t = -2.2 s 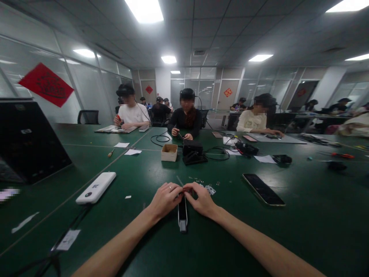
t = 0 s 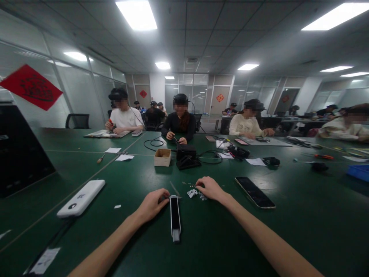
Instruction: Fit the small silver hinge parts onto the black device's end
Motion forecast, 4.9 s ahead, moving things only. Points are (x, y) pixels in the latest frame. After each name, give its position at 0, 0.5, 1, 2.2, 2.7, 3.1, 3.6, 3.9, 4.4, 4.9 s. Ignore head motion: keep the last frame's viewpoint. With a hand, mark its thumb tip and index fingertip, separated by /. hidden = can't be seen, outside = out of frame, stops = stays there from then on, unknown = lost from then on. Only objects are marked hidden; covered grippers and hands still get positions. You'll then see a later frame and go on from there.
right hand: (197, 186)/(197, 187) (200, 187)/(199, 188) (202, 189)/(201, 193) (184, 198)/(179, 197) (184, 198)/(179, 198) (183, 199)/(179, 198) (180, 198)/(178, 197) (197, 180)/(195, 180) (213, 189)/(211, 189) (208, 190)/(208, 191)

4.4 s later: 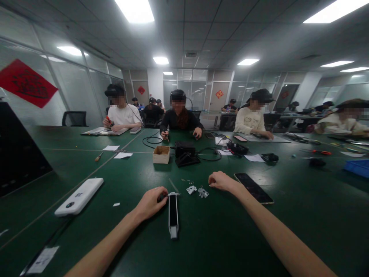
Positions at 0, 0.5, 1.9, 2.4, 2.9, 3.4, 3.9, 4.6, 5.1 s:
left hand: (167, 197)/(168, 197) (167, 198)/(168, 197) (173, 201)/(175, 201) (162, 196)/(162, 198) (164, 196)/(164, 199) (165, 196)/(165, 197) (166, 196)/(167, 196) stops
right hand: (212, 186)/(209, 186) (207, 187)/(207, 188) (178, 200)/(176, 200) (181, 196)/(181, 196) stops

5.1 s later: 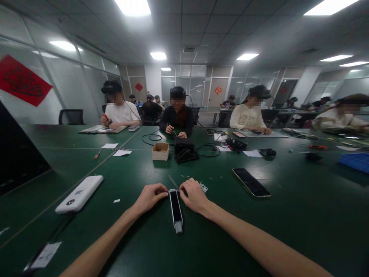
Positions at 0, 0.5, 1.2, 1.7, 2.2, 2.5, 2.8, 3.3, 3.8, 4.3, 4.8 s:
right hand: (181, 191)/(181, 192) (181, 190)/(181, 191) (183, 186)/(183, 185) (194, 177)/(191, 176) (191, 178)/(191, 178) (191, 179)/(190, 181) (196, 181)/(196, 185) (198, 180)/(198, 184) (198, 180)/(196, 182) (196, 185)/(199, 188) (188, 184)/(190, 186)

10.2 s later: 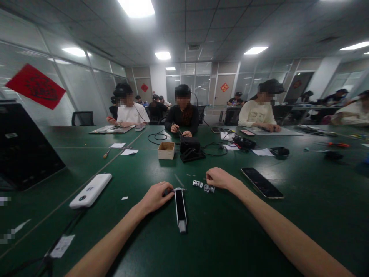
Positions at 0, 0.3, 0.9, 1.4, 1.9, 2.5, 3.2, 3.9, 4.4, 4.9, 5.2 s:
black device with silver-white frame: (180, 209) (180, 209) (180, 208) (181, 208) (180, 208) (181, 209) (181, 208) (180, 208) (179, 208) (174, 213) (170, 217)
right hand: (209, 181)/(209, 182) (209, 178)/(210, 181) (191, 182)/(191, 184) (189, 188)/(188, 189) (188, 189)/(188, 191) (188, 190)/(188, 192) (188, 190)/(188, 192) (186, 190)/(184, 187) (186, 189)/(184, 188) (183, 192)/(184, 191) (182, 196)/(180, 196)

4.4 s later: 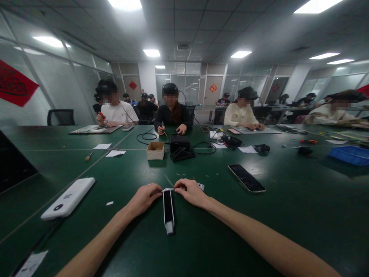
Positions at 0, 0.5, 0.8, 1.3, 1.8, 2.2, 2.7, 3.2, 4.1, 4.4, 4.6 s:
black device with silver-white frame: (168, 209) (163, 215) (159, 220) (165, 214) (170, 211) stops
gray silver hinge plate: (201, 186) (201, 186) (201, 186) (201, 186) (201, 186) (201, 186) (202, 176) (199, 183) hidden hidden hidden
right hand: (175, 190)/(173, 189) (173, 193)/(173, 192) (171, 197)/(169, 197) (174, 191)/(173, 188) (188, 177)/(188, 177) (189, 183)/(190, 181) (204, 177)/(206, 179) (201, 187)/(199, 185) (199, 189)/(198, 188) (199, 188)/(197, 185) (199, 186)/(196, 184)

